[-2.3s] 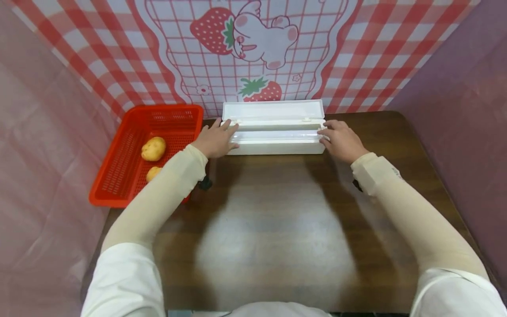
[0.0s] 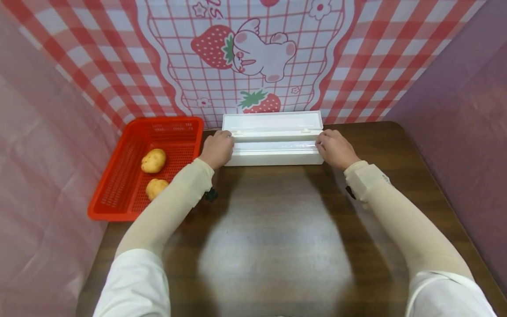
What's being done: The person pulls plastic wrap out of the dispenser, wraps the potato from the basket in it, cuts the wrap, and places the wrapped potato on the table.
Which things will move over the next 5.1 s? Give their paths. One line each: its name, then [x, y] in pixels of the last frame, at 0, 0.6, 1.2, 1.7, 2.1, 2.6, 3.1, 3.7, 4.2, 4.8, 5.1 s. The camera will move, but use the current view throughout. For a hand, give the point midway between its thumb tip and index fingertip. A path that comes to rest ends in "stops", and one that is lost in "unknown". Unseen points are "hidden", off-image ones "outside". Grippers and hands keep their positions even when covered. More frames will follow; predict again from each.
clear plastic wrap: [275, 146] [275, 145] [275, 144] [275, 143] [275, 141] [276, 140] [276, 140] [276, 139] stops
left hand: [237, 147] [235, 140] [234, 138] [233, 137] [234, 136] [233, 135] [232, 134] [233, 132] stops
right hand: [321, 145] [321, 141] [322, 138] [324, 136] [325, 133] [325, 132] [326, 131] [327, 127] [327, 125] stops

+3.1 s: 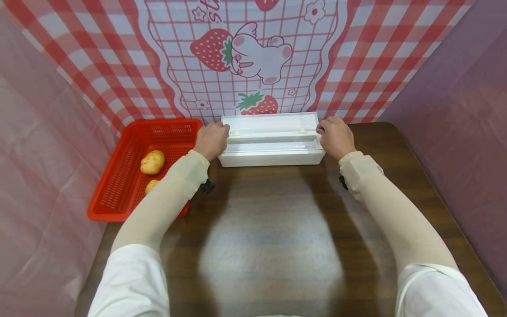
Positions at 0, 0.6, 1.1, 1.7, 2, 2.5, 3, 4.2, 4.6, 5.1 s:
clear plastic wrap: [273, 140] [273, 139] [273, 138] [273, 136] [273, 135] [272, 135] [273, 133] [272, 131] stops
left hand: [231, 135] [231, 133] [231, 131] [231, 131] [231, 130] [230, 130] [230, 127] [228, 120] [228, 118] [227, 115]
right hand: [322, 131] [323, 128] [323, 126] [324, 124] [324, 123] [325, 121] [326, 119] [329, 113] [330, 110] [330, 107]

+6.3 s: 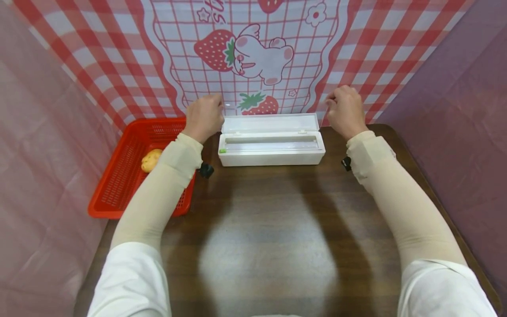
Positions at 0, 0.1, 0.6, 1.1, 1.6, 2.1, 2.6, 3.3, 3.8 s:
clear plastic wrap: [273, 125] [273, 124] [274, 122] [274, 121] [274, 119] [272, 117] [273, 114] [273, 112] [275, 109]
left hand: [226, 108] [226, 107] [226, 102] [226, 100] [226, 96] [222, 94] [222, 90] [222, 84] [221, 80]
right hand: [332, 102] [332, 100] [334, 97] [335, 95] [334, 93] [332, 88] [334, 85] [338, 78] [340, 74]

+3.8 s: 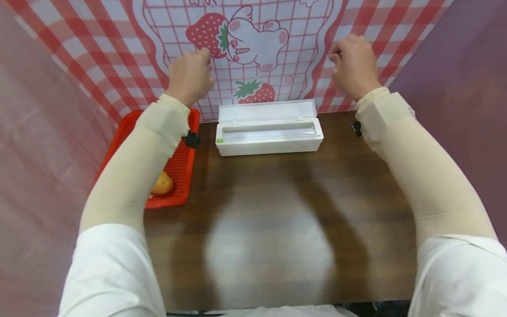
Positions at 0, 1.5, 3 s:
clear plastic wrap: [270, 96] [269, 91] [268, 86]
left hand: [215, 68] [210, 59] [203, 43]
right hand: [336, 57] [337, 44] [343, 26]

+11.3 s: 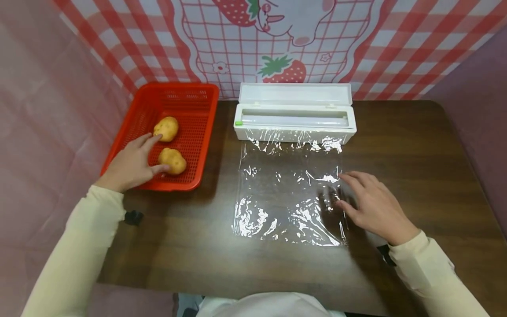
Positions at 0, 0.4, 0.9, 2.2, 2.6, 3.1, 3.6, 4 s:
yellow potato: [173, 161] [173, 161] [172, 162] [174, 161] [174, 152] [178, 143] [200, 144] [221, 154]
left hand: [172, 153] [172, 158] [178, 162] [179, 162] [178, 153] [182, 146] [204, 145] [225, 155]

